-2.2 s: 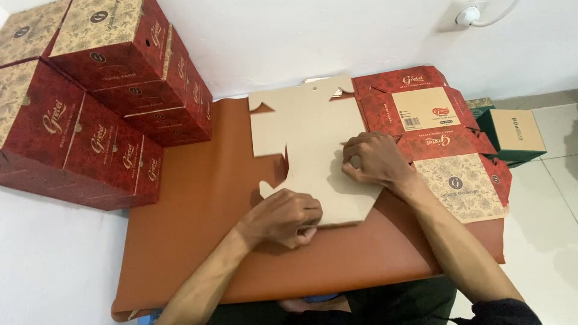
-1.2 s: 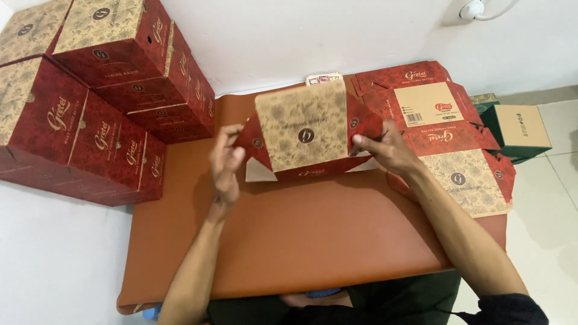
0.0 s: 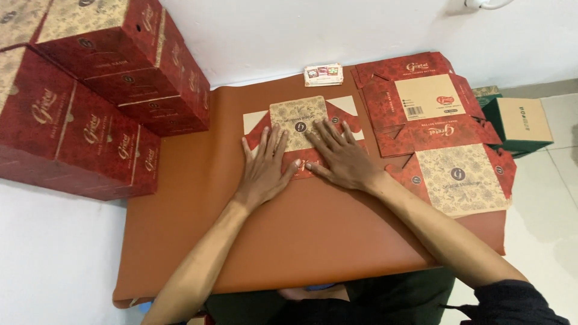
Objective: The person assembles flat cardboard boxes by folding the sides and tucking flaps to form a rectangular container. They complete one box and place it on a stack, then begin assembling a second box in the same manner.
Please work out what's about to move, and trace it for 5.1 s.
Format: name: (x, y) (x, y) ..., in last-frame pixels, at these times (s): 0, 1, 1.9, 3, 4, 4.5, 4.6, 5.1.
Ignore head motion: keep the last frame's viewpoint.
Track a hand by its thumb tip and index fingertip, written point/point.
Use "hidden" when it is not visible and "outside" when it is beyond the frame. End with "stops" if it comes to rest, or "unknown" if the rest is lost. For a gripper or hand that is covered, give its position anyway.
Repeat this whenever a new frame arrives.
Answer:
red and tan cardboard box blank: (303, 140) (304, 137) (305, 156) (291, 158) (301, 156) (309, 148) (309, 147) (307, 143)
left hand: (299, 162)/(287, 134) (291, 156)/(257, 108) (296, 179)/(304, 148) (276, 169)/(287, 162) (276, 149)/(291, 138) (303, 192)/(304, 165) (303, 190)/(304, 163) (303, 184)/(306, 162)
right hand: (305, 167)/(306, 135) (324, 141)/(333, 96) (317, 169)/(314, 152) (313, 157)/(318, 151) (336, 131)/(324, 126) (347, 140)/(347, 141) (350, 140)/(353, 145) (326, 168)/(319, 163)

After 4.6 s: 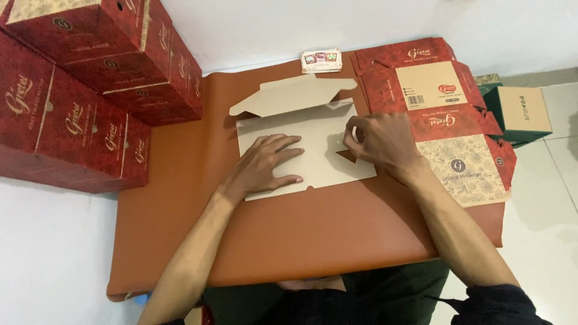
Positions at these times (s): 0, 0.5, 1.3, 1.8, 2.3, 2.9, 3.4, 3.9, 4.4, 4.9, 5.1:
left hand: (300, 181)/(301, 154) (300, 175)/(303, 152) (272, 146)/(285, 145) (275, 170)/(271, 165) (275, 183)/(269, 180) (276, 180)/(273, 175) (289, 183)/(285, 167) (290, 198)/(293, 155) (281, 183)/(274, 171) (288, 200)/(286, 165) (290, 208)/(290, 165)
right hand: (349, 130)/(352, 135) (324, 159)/(317, 154) (307, 161)/(314, 161) (301, 176)/(298, 169) (301, 175)/(296, 167) (301, 173)/(296, 159) (304, 166)/(312, 158) (314, 165)/(326, 157) (337, 161)/(351, 161) (319, 203)/(309, 160) (321, 193)/(314, 162)

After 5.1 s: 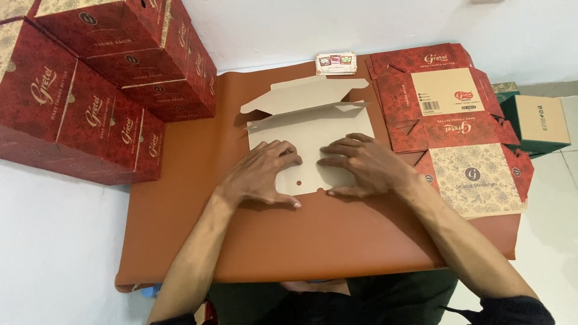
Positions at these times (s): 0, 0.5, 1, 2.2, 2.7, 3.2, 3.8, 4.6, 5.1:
red and tan cardboard box blank: (310, 135) (319, 143) (320, 143) (321, 144) (319, 139) (316, 138) (316, 135) (314, 136) (317, 153)
left hand: (299, 208)/(300, 166) (301, 216)/(309, 169) (300, 208)/(308, 166) (259, 223)/(302, 175) (274, 155)/(278, 153) (290, 163)/(295, 142) (315, 164)/(308, 133) (315, 162)/(310, 155) (324, 202)/(322, 193)
right hand: (330, 195)/(324, 164) (321, 217)/(306, 171) (324, 218)/(307, 171) (361, 211)/(340, 178) (355, 172)/(349, 154) (332, 154)/(321, 143) (318, 158)/(316, 142) (332, 144)/(325, 135) (352, 124)/(359, 134)

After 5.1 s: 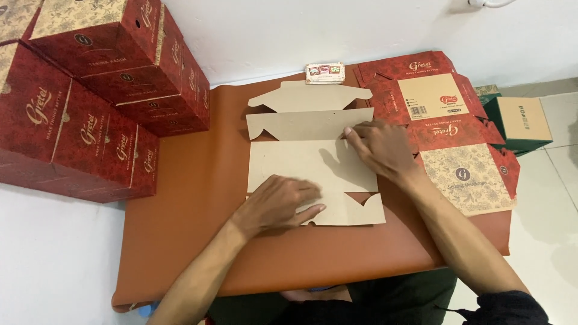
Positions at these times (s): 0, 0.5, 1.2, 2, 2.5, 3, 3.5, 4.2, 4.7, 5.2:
left hand: (322, 209)/(319, 200) (324, 218)/(333, 192) (315, 190)/(314, 176) (300, 174)/(302, 163) (269, 148)/(267, 155) (266, 147)/(269, 151) (263, 145)/(268, 146) (275, 162)/(278, 144) (278, 159)/(275, 155) (279, 207)/(279, 200)
right hand: (345, 131)/(352, 141) (344, 126)/(344, 138) (333, 153)/(332, 152) (335, 188)/(331, 176) (317, 176)/(322, 161) (316, 176)/(320, 160) (318, 176)/(320, 161) (314, 176)/(302, 157) (315, 177)/(307, 168) (316, 176)/(308, 167)

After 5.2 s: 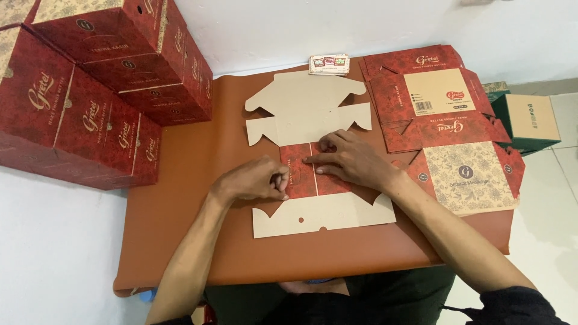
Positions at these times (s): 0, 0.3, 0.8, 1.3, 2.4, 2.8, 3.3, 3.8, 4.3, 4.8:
red and tan cardboard box blank: (312, 162) (312, 161) (311, 172) (314, 164) (320, 134) (325, 117) (323, 118) stops
left hand: (279, 199)/(279, 193) (299, 201)/(304, 154) (295, 224)/(312, 165) (295, 210)/(306, 165) (252, 145)/(270, 129) (268, 175)/(275, 157) (296, 151)/(287, 145) (303, 155)/(289, 143) (302, 161)/(298, 142) (304, 162)/(303, 135)
right hand: (316, 170)/(308, 161) (318, 163)/(313, 151) (344, 126)/(359, 91) (365, 126)/(353, 93) (333, 146)/(333, 144) (334, 138)/(334, 132) (330, 143)/(328, 139) (315, 151)/(315, 143) (314, 150)/(314, 147) (311, 154)/(311, 149)

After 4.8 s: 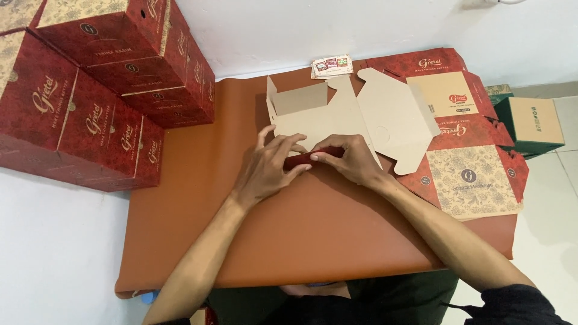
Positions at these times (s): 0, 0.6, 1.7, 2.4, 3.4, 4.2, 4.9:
red and tan cardboard box blank: (321, 124) (316, 121) (313, 124) (305, 143) (323, 171) (284, 136) (287, 131)
left hand: (305, 165)/(305, 138) (291, 152)/(288, 130) (300, 161)/(300, 139) (277, 165)/(285, 141) (318, 230)/(328, 181) (289, 159)/(297, 142) (288, 153)/(295, 130)
right hand: (313, 158)/(312, 152) (367, 172)/(350, 149) (318, 161)/(323, 151) (319, 175)/(322, 174) (354, 118)/(336, 119) (323, 167)/(325, 162) (319, 148)/(326, 142)

